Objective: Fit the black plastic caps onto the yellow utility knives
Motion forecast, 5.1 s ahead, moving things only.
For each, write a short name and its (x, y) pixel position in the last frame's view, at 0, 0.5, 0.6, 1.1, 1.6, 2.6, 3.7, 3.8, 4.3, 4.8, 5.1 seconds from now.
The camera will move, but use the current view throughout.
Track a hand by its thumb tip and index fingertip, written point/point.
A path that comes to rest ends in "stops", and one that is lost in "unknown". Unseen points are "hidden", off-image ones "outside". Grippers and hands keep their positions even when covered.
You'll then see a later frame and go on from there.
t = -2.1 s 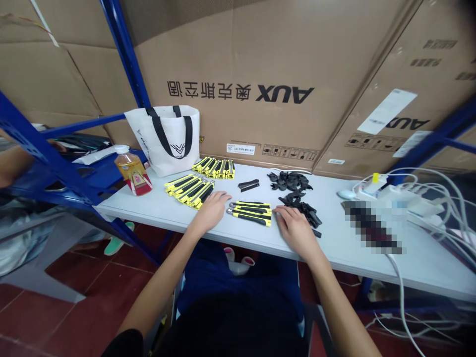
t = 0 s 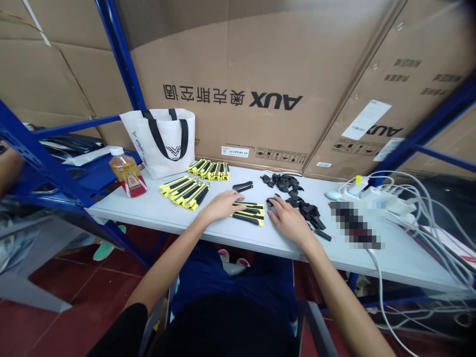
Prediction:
pair of yellow and black utility knives: (248, 206) (238, 197) (238, 194) (231, 187) (238, 204) (224, 212) (233, 211) (245, 204) stops
black plastic cap: (270, 202) (269, 210) (270, 211) (279, 203) (264, 208) (261, 222) (261, 215) (272, 206) (264, 206) (261, 212) (261, 212)
left hand: (245, 206)/(245, 201) (237, 194)/(230, 195) (233, 191)/(228, 193) (225, 188)/(220, 186) (239, 197)/(243, 198) (237, 204)/(243, 211) (245, 207)/(250, 210) (249, 207)/(250, 208) (232, 206)/(227, 201) (236, 222)/(235, 211) (233, 224)/(231, 214)
right hand: (270, 210)/(268, 200) (272, 213)/(270, 210) (272, 214)/(269, 209) (279, 208)/(276, 201) (265, 214)/(260, 204) (261, 225)/(268, 222) (262, 218)/(263, 216) (272, 209)/(273, 206) (266, 208)/(264, 205) (279, 209)/(274, 199) (274, 209)/(272, 202)

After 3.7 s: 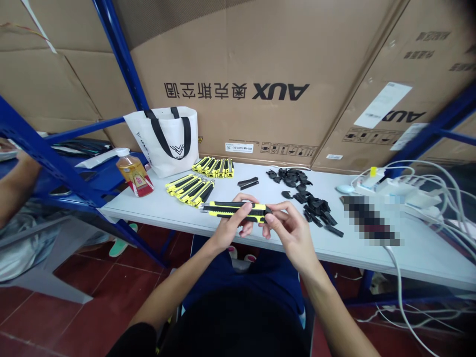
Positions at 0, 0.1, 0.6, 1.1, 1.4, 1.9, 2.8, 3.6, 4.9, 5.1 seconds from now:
pair of yellow and black utility knives: (252, 214) (252, 214) (252, 214) (252, 214) (244, 216) (238, 196) (229, 195) (227, 216) (218, 226) (221, 228)
black plastic cap: (267, 213) (278, 203) (271, 203) (267, 209) stops
black plastic cap: hidden hidden hidden hidden (281, 201) (284, 208) (281, 212) (271, 223) (261, 231) (260, 233)
left hand: (250, 205)/(255, 208) (255, 205)/(256, 205) (237, 204)/(233, 199) (242, 220)/(241, 209) (239, 222)/(237, 212) (229, 185)/(231, 188) (233, 184)/(230, 182) (241, 207)/(246, 206) (233, 218)/(241, 219) (238, 216)/(245, 218)
right hand: (268, 215)/(269, 214) (279, 206)/(280, 203) (273, 205)/(271, 202) (287, 205)/(281, 196) (281, 205)/(279, 199) (276, 207)/(283, 207) (280, 209)/(280, 207) (272, 229)/(275, 218) (262, 239)/(266, 231) (261, 236)/(265, 227)

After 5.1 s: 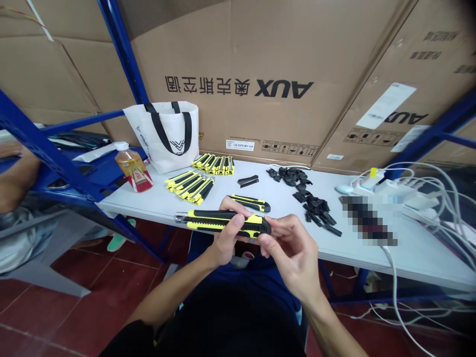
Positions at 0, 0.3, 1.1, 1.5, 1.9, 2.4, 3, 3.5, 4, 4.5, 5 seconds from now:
pair of yellow and black utility knives: (223, 223) (261, 195) (251, 216) stops
black plastic cap: (265, 228) (291, 200) (272, 224) (277, 220) stops
left hand: (239, 213)/(245, 215) (244, 193)/(240, 179) (244, 221)/(245, 199) (237, 201)/(241, 192) (221, 201)/(233, 193) (222, 200)/(232, 193) stops
right hand: (262, 233)/(266, 224) (288, 204)/(294, 199) (259, 227)/(262, 200) (269, 215)/(267, 196) (279, 208)/(270, 201) (279, 209)/(270, 201) (279, 209)/(270, 201) (280, 209)/(270, 201) (284, 210)/(272, 201) (283, 209)/(272, 201) (271, 209)/(260, 199)

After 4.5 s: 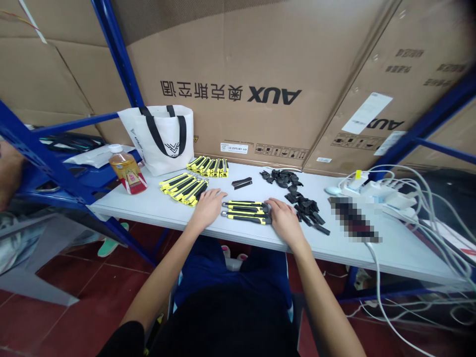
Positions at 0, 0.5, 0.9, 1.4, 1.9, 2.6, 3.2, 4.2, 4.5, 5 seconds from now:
pair of yellow and black utility knives: (245, 204) (245, 204) (247, 204) (273, 187) (218, 179) (235, 178) (220, 180) (230, 185) (228, 178) (227, 174)
black plastic cap: (266, 207) hidden hidden hidden (234, 199) (247, 154) (224, 159) (240, 168) (233, 157) (237, 151)
left hand: (219, 201)/(226, 195) (218, 201)/(225, 195) (217, 201)/(226, 195) (222, 185)/(226, 190) (234, 190)/(227, 186) (238, 191)/(236, 195) (222, 183)/(220, 190) (227, 185)/(227, 182) (233, 190)/(232, 188) (228, 186)/(226, 178)
right hand: (274, 210)/(264, 202) (262, 210)/(253, 200) (264, 206)/(262, 205) (280, 197)/(286, 199) (260, 208)/(254, 207) (271, 207)/(264, 206) stops

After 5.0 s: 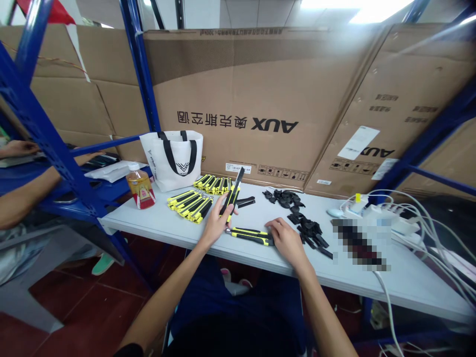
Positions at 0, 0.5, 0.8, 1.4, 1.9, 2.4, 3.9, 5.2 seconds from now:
pair of yellow and black utility knives: (233, 193) (230, 202) (230, 199) (228, 208) (232, 205) (228, 200) (232, 200) (222, 196)
black plastic cap: (242, 172) hidden hidden hidden hidden hidden hidden (229, 176)
left hand: (234, 205)/(231, 197) (234, 205)/(234, 200) (234, 205)/(233, 199) (224, 199)/(220, 216) (241, 213)/(231, 191) (239, 211)/(229, 191) (236, 208)/(236, 199) (222, 200)/(221, 206)

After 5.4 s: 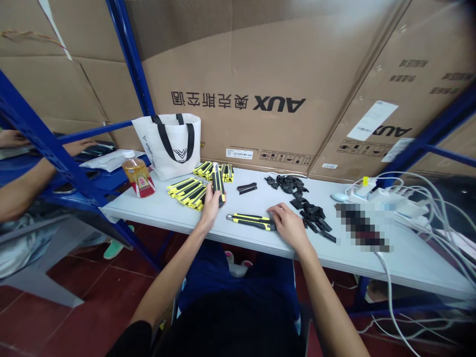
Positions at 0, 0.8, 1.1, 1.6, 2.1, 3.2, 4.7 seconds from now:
pair of yellow and black utility knives: (218, 183) (227, 193) (248, 205) (252, 207) stops
pair of yellow and black utility knives: (251, 220) (251, 220) (251, 220) (251, 219) (230, 196) (233, 185) (224, 189)
black plastic cap: (231, 171) (237, 207) (266, 213) (270, 212) stops
black plastic cap: (273, 225) (273, 225) (273, 225) (273, 226) hidden (241, 162) hidden
left hand: (223, 191)/(220, 187) (230, 189)/(223, 190) (240, 198)/(237, 205) (242, 226)/(241, 216) (230, 188)/(233, 180) (234, 189)/(233, 193) (232, 192)/(227, 192)

